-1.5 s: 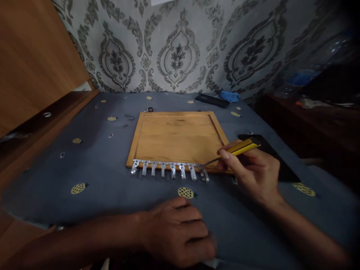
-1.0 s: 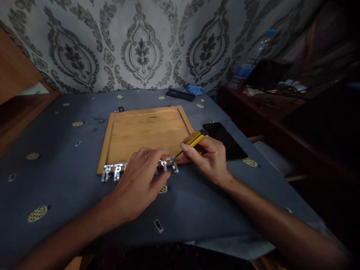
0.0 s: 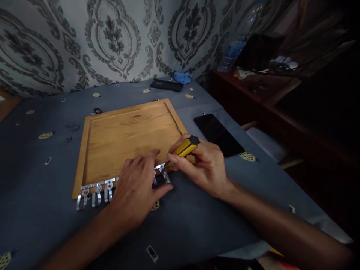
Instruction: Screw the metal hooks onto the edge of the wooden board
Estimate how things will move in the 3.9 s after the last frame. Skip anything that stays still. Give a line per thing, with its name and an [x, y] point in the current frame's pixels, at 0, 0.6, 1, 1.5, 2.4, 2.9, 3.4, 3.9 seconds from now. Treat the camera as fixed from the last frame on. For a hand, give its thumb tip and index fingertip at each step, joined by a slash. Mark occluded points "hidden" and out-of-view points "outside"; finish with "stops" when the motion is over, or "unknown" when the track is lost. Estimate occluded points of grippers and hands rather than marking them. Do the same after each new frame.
yellow and black screwdriver: [182, 150] [184, 150] [186, 149] [175, 146] [171, 149] [192, 144] [185, 147] [186, 144]
right hand: [166, 155]/[172, 161] [165, 155]/[175, 166] [169, 153]/[174, 161] [156, 158]/[164, 157] [155, 166]/[165, 163] [175, 151]/[177, 150] [170, 155]/[172, 152] [172, 151]/[174, 151]

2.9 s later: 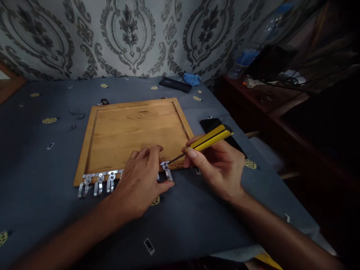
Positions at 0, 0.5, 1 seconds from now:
yellow and black screwdriver: [202, 143] [194, 146] [196, 143]
right hand: [184, 148]/[186, 148] [178, 152]/[179, 150] [181, 149]/[182, 148]

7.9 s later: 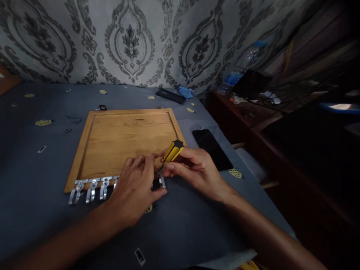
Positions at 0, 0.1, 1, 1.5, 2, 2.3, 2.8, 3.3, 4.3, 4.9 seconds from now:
yellow and black screwdriver: [171, 154] [171, 154] [188, 152] [182, 155] [179, 154] [177, 157] [198, 153] [186, 154] [179, 158] [177, 157]
right hand: [164, 164]/[161, 163] [162, 165]/[163, 164] [173, 158]/[178, 162] [166, 161]/[171, 162] [170, 163]/[162, 154] [164, 166]/[170, 170] [180, 157]/[179, 154] [174, 159]/[176, 161] [165, 168]/[167, 167] [161, 163]/[171, 170]

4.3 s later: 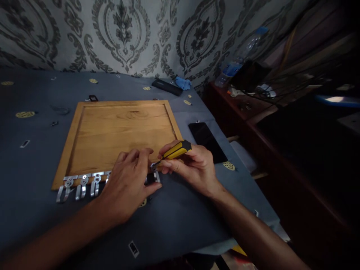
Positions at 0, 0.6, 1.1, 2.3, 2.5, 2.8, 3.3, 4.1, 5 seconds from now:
yellow and black screwdriver: [173, 152] [172, 151] [172, 150] [174, 150] [174, 149] [172, 152] [174, 151] [195, 142] [178, 150]
right hand: [159, 163]/[161, 162] [155, 158]/[166, 165] [157, 155]/[166, 162] [156, 157]/[163, 160] [161, 157]/[162, 158] [158, 158]/[162, 162] [162, 155]/[165, 159] [184, 143]/[182, 143] [167, 153]/[166, 153]

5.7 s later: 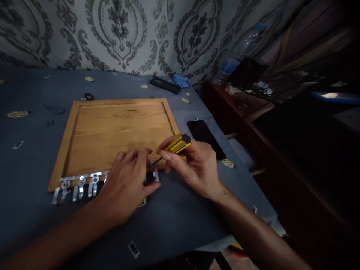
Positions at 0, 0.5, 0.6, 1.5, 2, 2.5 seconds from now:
yellow and black screwdriver: [174, 147] [173, 149] [173, 149] [181, 149] [186, 145] [181, 146]
right hand: [158, 153]/[159, 153] [160, 154]/[160, 158] [159, 154]/[159, 157] [168, 150]/[166, 153] [175, 146]/[173, 149] [168, 148]/[167, 151]

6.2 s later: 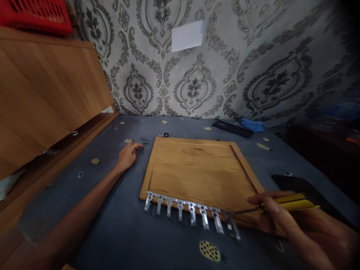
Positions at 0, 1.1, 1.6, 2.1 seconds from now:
left hand: [142, 150]/[141, 146] [140, 148]/[138, 143] [145, 140]/[145, 136] [144, 142]/[144, 138]
right hand: [258, 201]/[253, 199] [264, 202]/[262, 222] unknown

